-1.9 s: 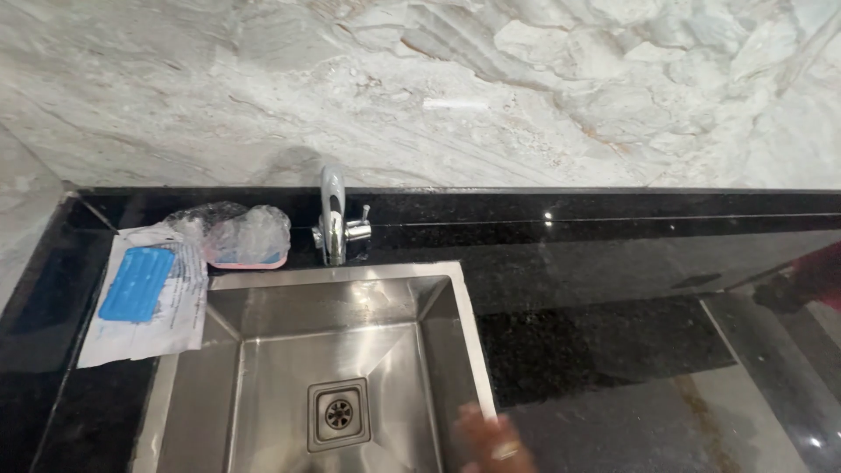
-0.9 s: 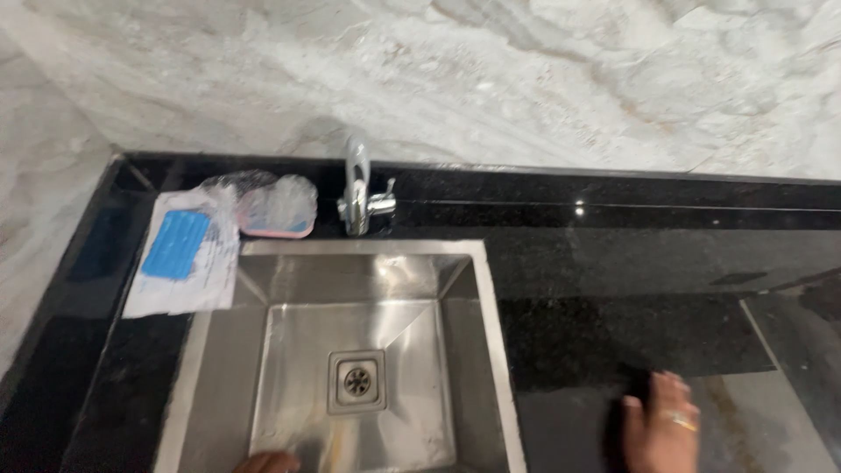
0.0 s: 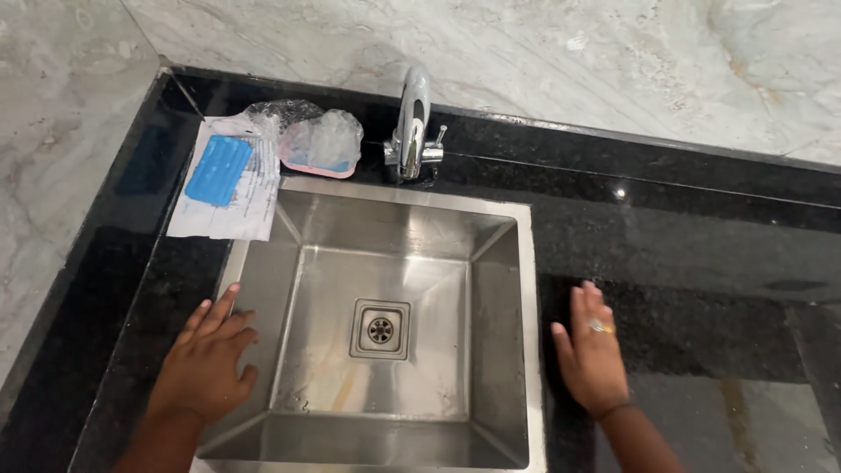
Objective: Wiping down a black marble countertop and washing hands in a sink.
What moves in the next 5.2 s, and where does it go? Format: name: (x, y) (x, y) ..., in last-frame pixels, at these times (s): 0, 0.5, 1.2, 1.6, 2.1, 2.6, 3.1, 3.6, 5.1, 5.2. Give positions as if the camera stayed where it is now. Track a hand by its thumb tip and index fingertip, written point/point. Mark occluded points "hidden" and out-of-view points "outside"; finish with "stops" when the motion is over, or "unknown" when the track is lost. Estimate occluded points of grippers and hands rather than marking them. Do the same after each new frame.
left hand: (250, 366)/(255, 336) (245, 355)/(252, 348) (242, 359)/(248, 355) (241, 361)/(245, 358) (243, 369)/(247, 363) (242, 370)/(246, 363) (243, 361)/(252, 352) (235, 372)/(240, 361) (241, 373)/(241, 370) (240, 375)/(239, 373)
right hand: (556, 327)/(572, 287) (481, 260)/(501, 221) (560, 286)/(604, 261) (546, 256)/(553, 226) (570, 203)/(609, 189) (468, 227)/(453, 215) (527, 189)/(567, 167) (382, 264)/(377, 218) (580, 262)/(617, 231) (576, 235)/(618, 213)

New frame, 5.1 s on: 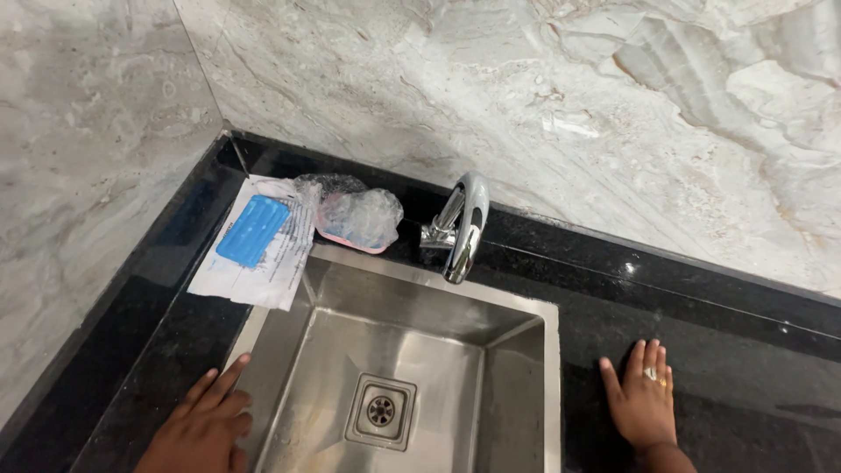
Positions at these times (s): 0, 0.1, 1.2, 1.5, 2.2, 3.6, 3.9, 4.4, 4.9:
left hand: (237, 443)/(237, 440) (235, 445)/(233, 442) (228, 443)/(229, 437) (240, 427)/(244, 422) (234, 430)/(237, 426) (236, 441)/(237, 437) (235, 438)/(235, 433) (239, 440)/(236, 435) (244, 436)/(242, 432)
right hand: (601, 368)/(641, 341) (598, 338)/(642, 321) (592, 345)/(633, 322) (489, 316)/(513, 276) (587, 386)/(618, 355) outside outside/(433, 462) outside outside

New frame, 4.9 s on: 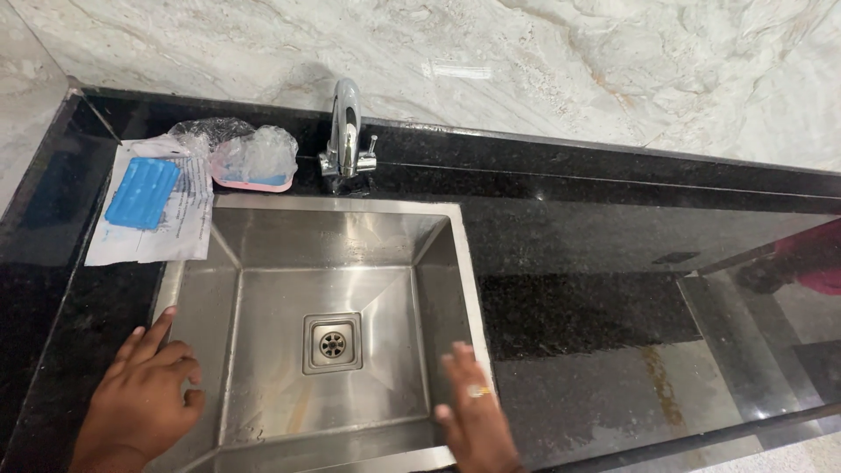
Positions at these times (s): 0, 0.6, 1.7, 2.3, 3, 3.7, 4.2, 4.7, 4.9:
left hand: (190, 387)/(186, 385) (188, 391)/(190, 382) (190, 391)/(192, 383) (181, 399)/(182, 393) (170, 404)/(168, 406) (157, 420)/(159, 411) (174, 412)/(176, 407) stops
right hand: (442, 406)/(459, 353) (481, 416)/(478, 410) (489, 323)/(490, 318) (423, 316)/(433, 282) (612, 330)/(636, 344) (496, 238)/(502, 219) (410, 203)/(443, 185) (369, 267)/(353, 253) (445, 240)/(451, 210)

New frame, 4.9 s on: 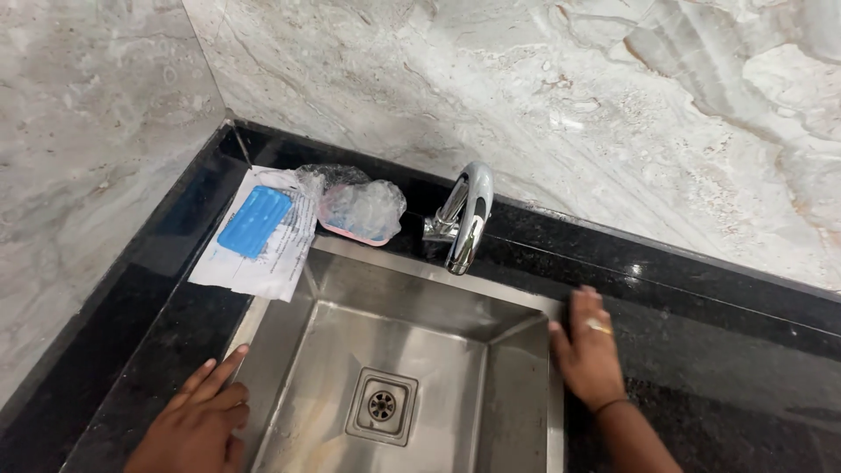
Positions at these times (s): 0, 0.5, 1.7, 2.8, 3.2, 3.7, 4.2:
left hand: (231, 433)/(234, 431) (231, 433)/(233, 432) (235, 410)/(238, 408) outside outside outside outside
right hand: (548, 324)/(563, 290) (405, 332)/(408, 291) outside outside outside outside outside/(205, 462)

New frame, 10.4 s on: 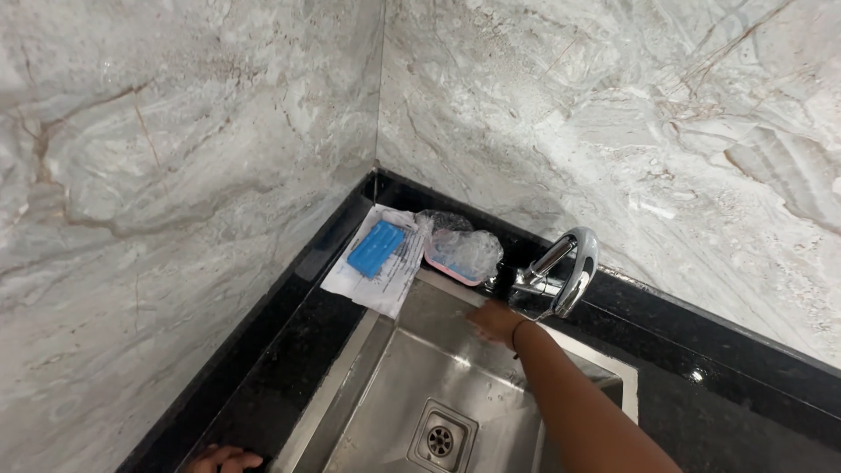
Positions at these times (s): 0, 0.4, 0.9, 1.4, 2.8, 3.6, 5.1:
right hand: (472, 323)/(465, 321) (494, 335)/(493, 334) (460, 312)/(456, 300) (495, 309)/(485, 325) (561, 325)/(543, 326) (566, 334)/(551, 351) (525, 308)/(525, 316)

